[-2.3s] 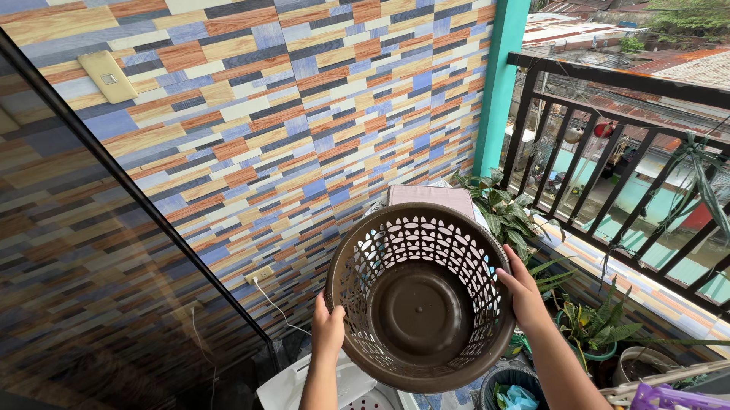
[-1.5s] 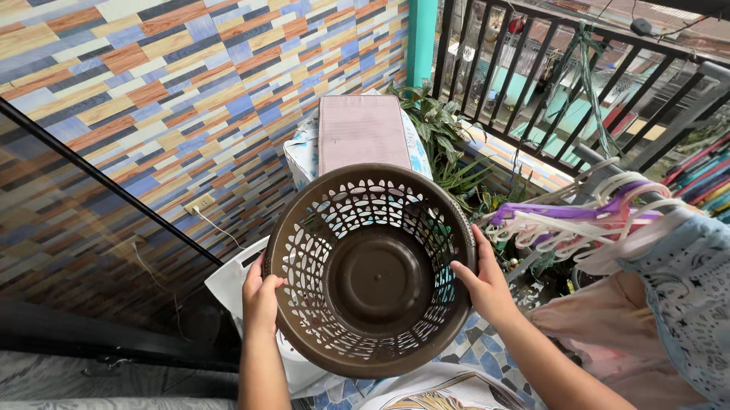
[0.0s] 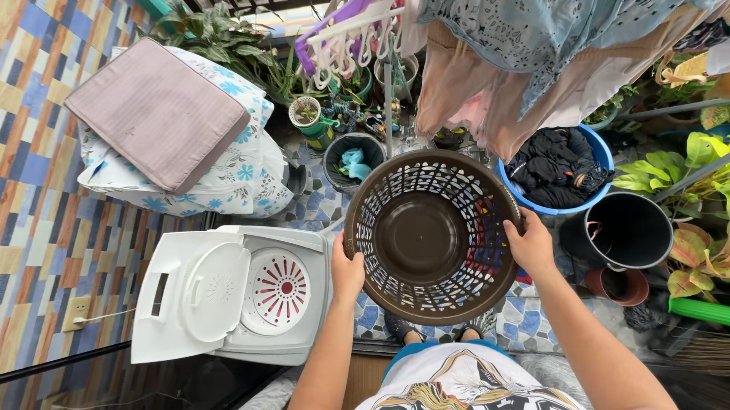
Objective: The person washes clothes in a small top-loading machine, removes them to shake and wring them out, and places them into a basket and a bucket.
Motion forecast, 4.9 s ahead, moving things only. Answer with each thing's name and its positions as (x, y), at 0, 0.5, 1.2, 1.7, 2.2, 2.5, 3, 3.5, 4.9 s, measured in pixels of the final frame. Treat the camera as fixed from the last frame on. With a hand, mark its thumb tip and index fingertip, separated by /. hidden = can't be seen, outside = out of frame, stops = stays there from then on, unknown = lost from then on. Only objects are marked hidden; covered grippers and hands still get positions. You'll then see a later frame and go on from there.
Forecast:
brown plastic laundry basket: (431, 237) (450, 231) (438, 235) (421, 228) stops
white perforated spinner disc: (279, 289) (279, 289) (279, 289) (279, 289) (279, 289) (279, 289) (279, 289) (279, 289) (264, 266)
left hand: (357, 253)/(344, 229) (394, 243)/(385, 226) (401, 238)/(390, 223) (421, 256)/(402, 240) (362, 296)/(343, 286) (303, 369)/(287, 364) (245, 379)/(233, 371) (228, 323)/(219, 319) (253, 260)/(256, 272)
right hand: (506, 222)/(518, 209) (502, 216)/(512, 207) (466, 221)/(474, 208) (458, 246)/(464, 224) (425, 264)/(409, 242) (360, 305)/(335, 286) (272, 337)/(251, 319) (245, 301)/(227, 293) (255, 263)/(228, 256)

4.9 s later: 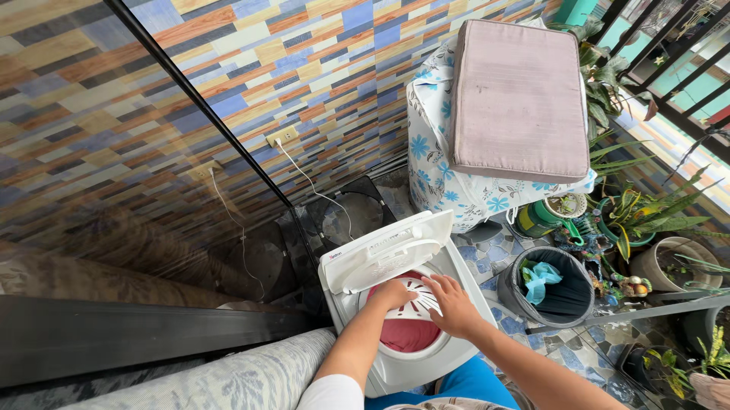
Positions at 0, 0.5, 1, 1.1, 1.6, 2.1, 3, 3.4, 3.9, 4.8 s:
white perforated spinner disc: (413, 300) (406, 316) (372, 334) (369, 339) (427, 290) (548, 158) (525, 89) (519, 86) stops
pink garment with elastic band: (407, 330) (407, 330) (407, 330) (407, 330) (407, 330) (407, 330) (407, 330) (407, 330) (407, 330) (402, 302)
left hand: (422, 296)/(407, 298) (402, 315)/(398, 321) (341, 361)/(344, 347) (344, 373)/(347, 361) (408, 326)/(407, 311) (551, 213)/(543, 174) (540, 147)/(524, 109) (485, 196)/(474, 157) (421, 301)/(425, 275) (393, 331)/(386, 310)
right hand: (431, 312)/(422, 279) (429, 331)/(402, 329) (417, 371)/(378, 358) (421, 381)/(374, 365) (479, 348)/(436, 322) (587, 216)/(562, 184) (522, 140)/(521, 118) (496, 148)/(496, 123) (442, 262)/(434, 244) (409, 316)/(398, 301)

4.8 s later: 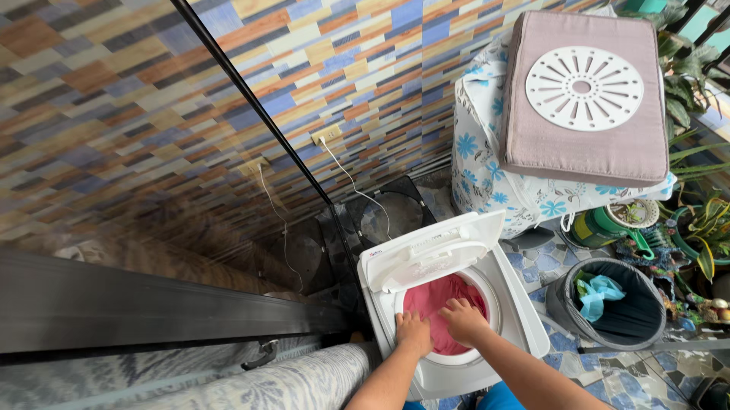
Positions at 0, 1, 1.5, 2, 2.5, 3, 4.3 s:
pink garment with elastic band: (443, 311) (439, 309) (466, 277) (487, 325) (606, 376) outside outside
left hand: (433, 341)/(427, 318) (449, 291)/(446, 290) (418, 313)/(424, 306) outside outside unknown
right hand: (450, 327)/(439, 310) (453, 305)/(446, 292) (513, 274)/(496, 260) outside unknown

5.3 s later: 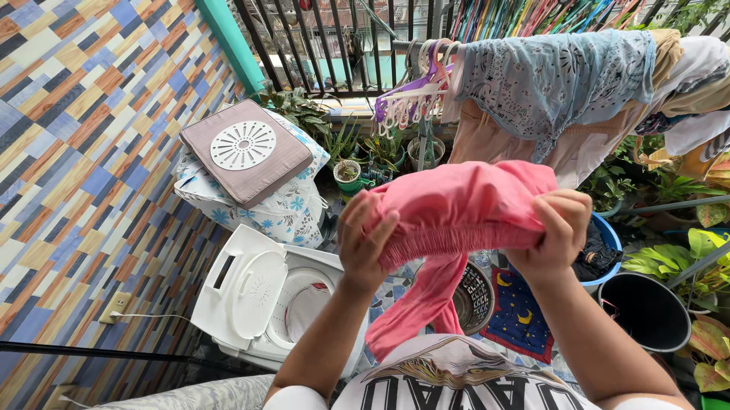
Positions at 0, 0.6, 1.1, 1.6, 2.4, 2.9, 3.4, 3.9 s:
pink garment with elastic band: (454, 219) (441, 215) (454, 207) (427, 251) (472, 196) (447, 223) (417, 258) (433, 221)
left hand: (402, 236)/(393, 213) (391, 232)/(366, 205) (383, 207)/(378, 190) (376, 213)/(382, 204) (403, 192)/(403, 179) (366, 197)/(357, 192) (376, 222)/(383, 211) (383, 191)/(396, 168)
right hand: (497, 222)/(536, 206) (508, 214)/(516, 198) (514, 190)/(523, 176) (463, 214)/(451, 207) (512, 191)/(526, 173) (505, 198)/(518, 184) (461, 245)/(452, 234) (505, 189)/(491, 170)

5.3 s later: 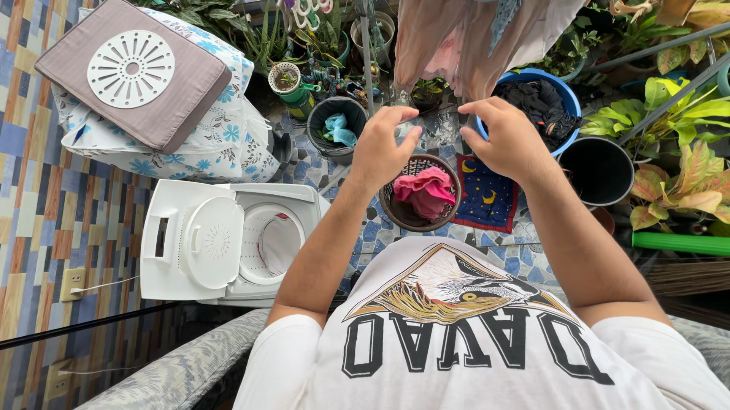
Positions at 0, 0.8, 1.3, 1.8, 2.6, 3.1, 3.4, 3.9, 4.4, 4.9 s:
white garment with straps: (278, 240) (278, 240) (278, 240) (278, 240) (274, 224) (257, 219) (209, 199) (141, 229) (268, 234) (390, 211)
left hand: (416, 131)/(413, 113) (268, 248)/(261, 239) (228, 227)/(225, 221) (261, 206)/(248, 201) (276, 238)/(272, 235) (238, 205)/(250, 203) (195, 211)/(178, 210) (148, 223)/(113, 210) (228, 225)/(234, 221) (388, 206)/(371, 170)
right hand: (464, 133)/(462, 112) (287, 230)/(272, 221) (231, 215)/(218, 211) (255, 201)/(247, 202) (270, 218)/(266, 220) (265, 217)/(248, 217) (206, 196)/(197, 190) (170, 217)/(150, 211) (305, 186)/(305, 188) (404, 205)/(403, 194)

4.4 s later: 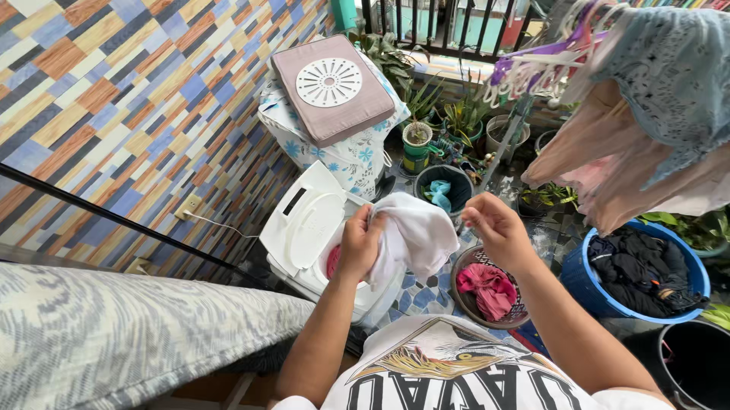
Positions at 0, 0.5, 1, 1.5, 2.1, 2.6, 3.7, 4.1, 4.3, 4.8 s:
white garment with straps: (411, 236) (516, 261) (510, 244) (488, 208) (526, 238) (483, 261) (479, 257) (549, 157) (481, 267) (495, 233)
left hand: (388, 214)/(389, 214) (538, 257)/(528, 225) (519, 201)/(518, 211) (480, 155)/(473, 171) (481, 189)/(493, 181) (461, 218)/(469, 217) (446, 231)/(454, 231) (484, 208)/(498, 192) (455, 227)/(464, 226) (462, 206)/(466, 202)
right hand: (467, 212)/(464, 215) (541, 268)/(542, 259) (564, 226)/(553, 238) (537, 212)/(538, 207) (589, 222)/(600, 213) (554, 261)/(544, 250) (539, 269)/(524, 257) (568, 237)/(587, 208) (540, 272)/(521, 258) (541, 269)/(530, 261)

